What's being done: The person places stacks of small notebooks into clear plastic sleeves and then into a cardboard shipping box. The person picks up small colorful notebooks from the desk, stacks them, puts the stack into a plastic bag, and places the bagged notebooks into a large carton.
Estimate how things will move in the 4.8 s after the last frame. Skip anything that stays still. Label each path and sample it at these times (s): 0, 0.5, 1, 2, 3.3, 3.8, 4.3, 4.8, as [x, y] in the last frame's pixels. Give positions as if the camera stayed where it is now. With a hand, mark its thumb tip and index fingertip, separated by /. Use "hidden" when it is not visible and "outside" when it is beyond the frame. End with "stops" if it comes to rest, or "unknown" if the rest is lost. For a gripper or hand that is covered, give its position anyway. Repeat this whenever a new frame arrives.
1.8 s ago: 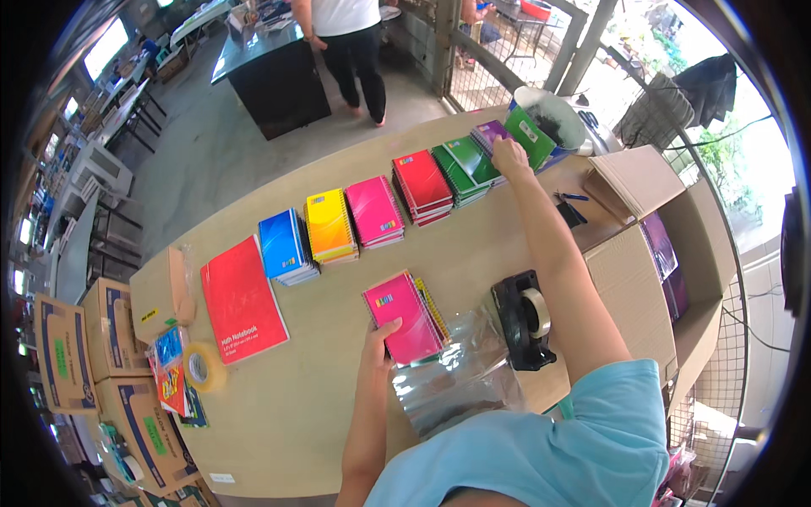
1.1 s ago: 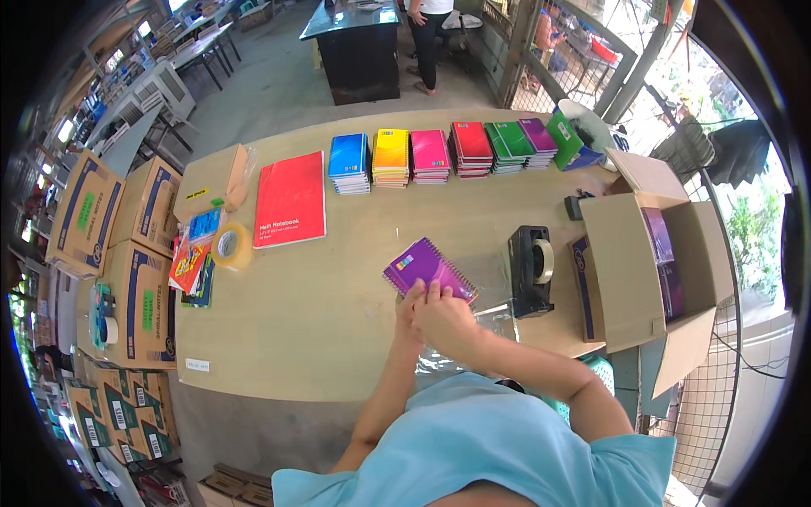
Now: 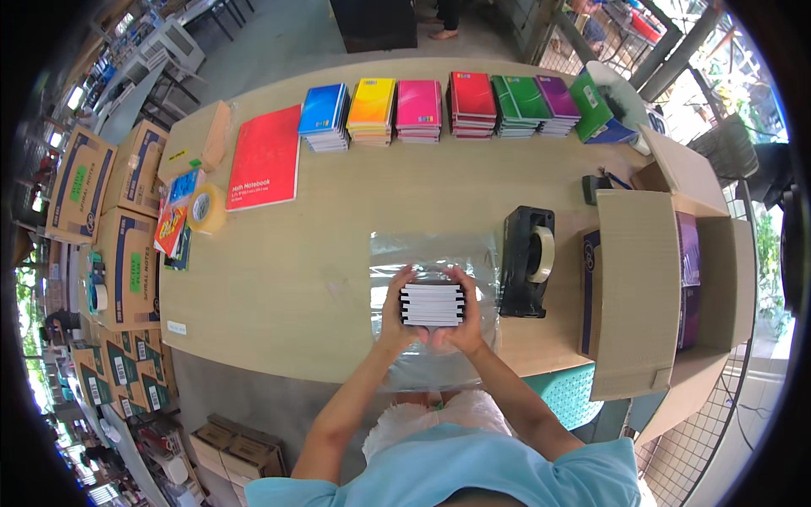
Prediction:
stack of small spiral notebooks: [432, 304] [433, 320] [446, 316] [424, 293] [412, 294] stops
clear plastic wrapping sheet: [433, 308] [433, 308] [432, 319] [424, 314] [410, 329] [410, 329] [412, 336] [407, 348]
left hand: [435, 331]/[408, 272] [433, 343]/[417, 290] [393, 336]/[368, 273] [378, 333]/[379, 306] [370, 280]/[389, 271] [372, 337]/[361, 312] [403, 355]/[401, 341] [396, 344]/[389, 338]
right hand: [427, 345]/[458, 268] [422, 343]/[450, 286] [426, 319]/[441, 275] [460, 311]/[462, 314] [441, 264]/[448, 275] [465, 307]/[478, 294] [437, 358]/[436, 351] [459, 360]/[456, 349]

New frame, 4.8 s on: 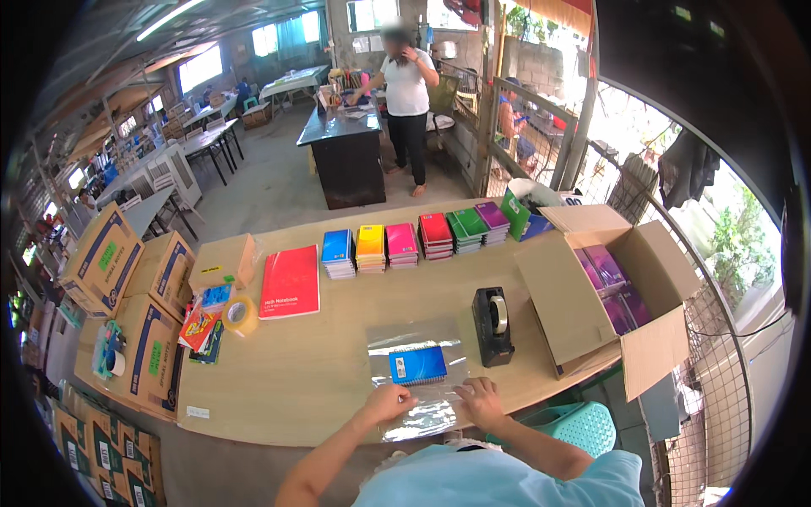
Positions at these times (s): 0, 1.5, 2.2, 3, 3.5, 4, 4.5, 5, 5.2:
clear plastic wrapping sheet: [421, 392] [423, 379] [423, 377] [419, 375] [416, 378] [417, 380] stops
left hand: [411, 404]/[404, 402] [412, 384]/[406, 362] [447, 403]/[436, 374] stops
right hand: [462, 400]/[457, 390] [456, 350]/[458, 347] [405, 345]/[425, 353] [422, 326]/[422, 326] [421, 332]/[420, 326] [421, 326]/[422, 325] stops

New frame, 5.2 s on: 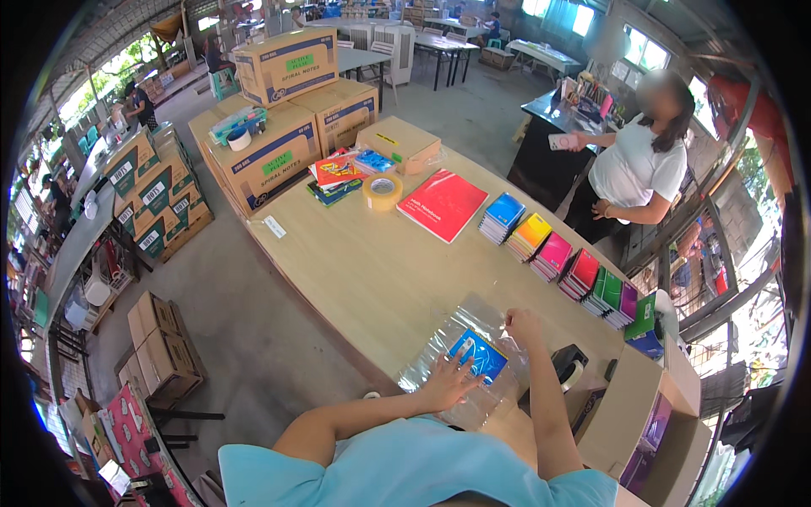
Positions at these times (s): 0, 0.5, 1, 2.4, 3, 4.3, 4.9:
left hand: [464, 403]/[485, 377] [467, 404]/[489, 381] [460, 399]/[481, 377] [467, 391]/[486, 366] [469, 384]/[479, 358] [454, 338]/[462, 321] [461, 370]/[475, 353]
right hand: [510, 324]/[510, 323] [499, 334]/[495, 321] [487, 327]/[480, 320] [486, 349]/[484, 342] [478, 359]/[477, 355] [466, 377]/[481, 354] [512, 384]/[518, 373]

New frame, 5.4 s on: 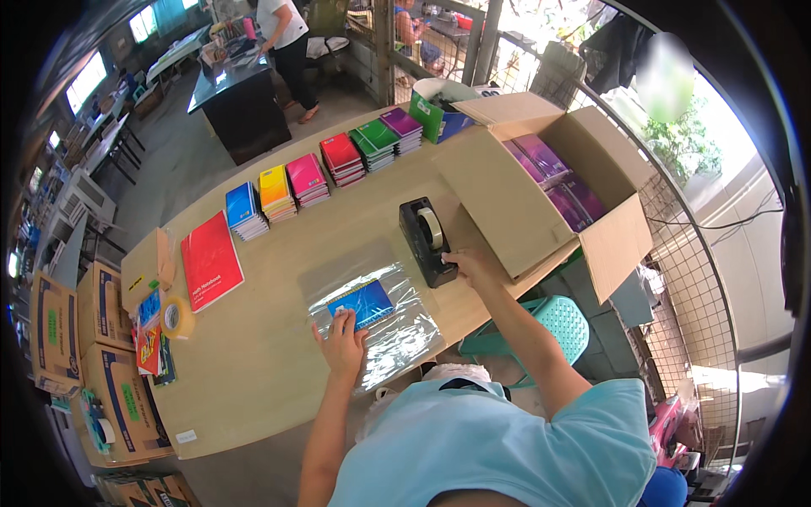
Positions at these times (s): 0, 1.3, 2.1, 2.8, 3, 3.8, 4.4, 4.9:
stack of small spiral notebooks: [361, 305] [362, 305] [346, 312] [354, 309] [354, 304] [361, 308] [357, 308] [353, 311]
clear plastic wrapping sheet: [375, 324] [367, 324] [354, 324] [365, 321] [364, 319] [371, 319] [367, 318] [363, 318]
left hand: [365, 331]/[352, 313] [369, 329]/[358, 305] [372, 328]/[336, 317] [366, 330]/[320, 317] [375, 330]/[318, 298] [373, 336]/[344, 324] [365, 337]/[333, 322] [342, 333]/[295, 316]
right hand: [442, 258]/[445, 266] [384, 316]/[400, 307] [358, 329]/[348, 292] [388, 321]/[362, 298] [387, 276]/[365, 262] [360, 239]/[350, 223] unknown

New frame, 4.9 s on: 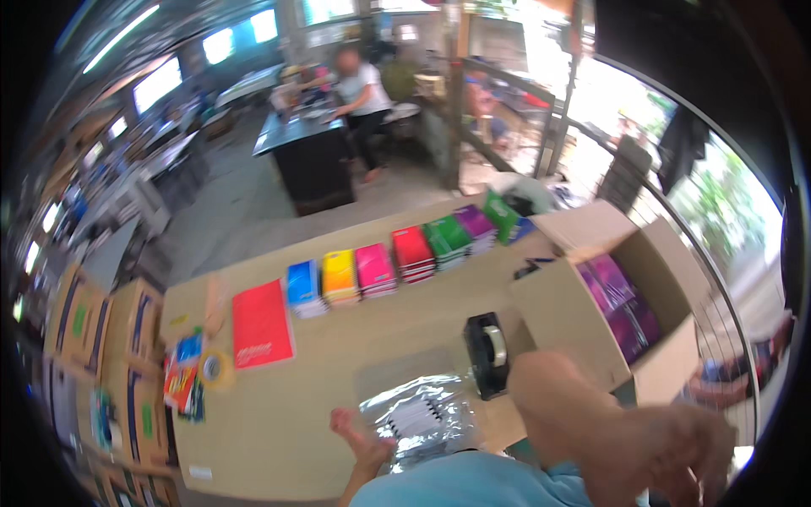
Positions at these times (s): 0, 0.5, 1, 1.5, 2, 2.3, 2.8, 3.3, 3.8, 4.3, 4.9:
left hand: [393, 438]/[348, 414] [334, 423]/[299, 403] [334, 418]/[306, 407] [340, 406]/[307, 392] [340, 408]/[310, 395] [342, 404]/[310, 392] [355, 405]/[324, 389] [402, 443]/[372, 432] [425, 436]/[394, 404] [420, 435]/[374, 418] [411, 455]/[403, 430]

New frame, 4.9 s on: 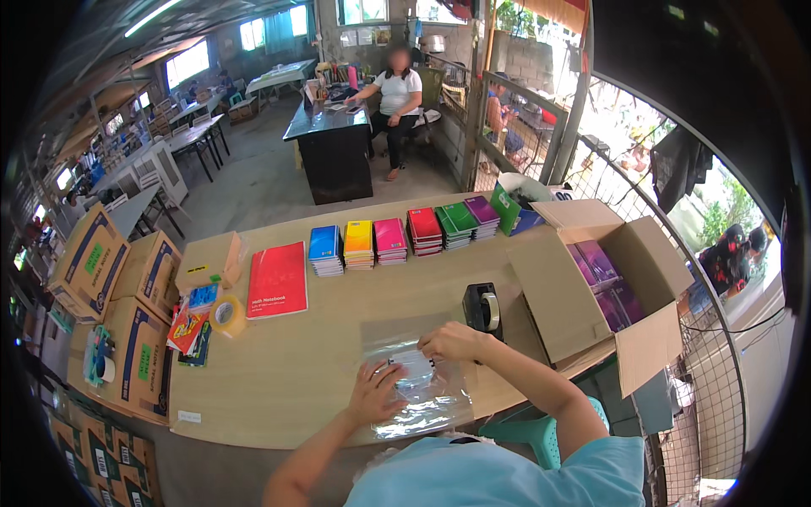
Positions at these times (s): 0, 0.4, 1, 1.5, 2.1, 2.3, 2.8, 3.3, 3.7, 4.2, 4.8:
left hand: [407, 402]/[404, 372] [397, 407]/[415, 376] [398, 405]/[417, 376] [398, 404]/[420, 380] [413, 374]/[401, 341] [420, 348]/[416, 321] [421, 383]/[419, 374] [427, 393]/[413, 366] [421, 384]/[411, 369] [422, 372]/[415, 370] [418, 363]/[396, 339]
right hand: [436, 355]/[431, 354] [427, 355]/[428, 353] [417, 363]/[414, 361] [414, 368]/[407, 360] [410, 370]/[402, 323] [410, 369]/[405, 322] [410, 368]/[402, 324] stops

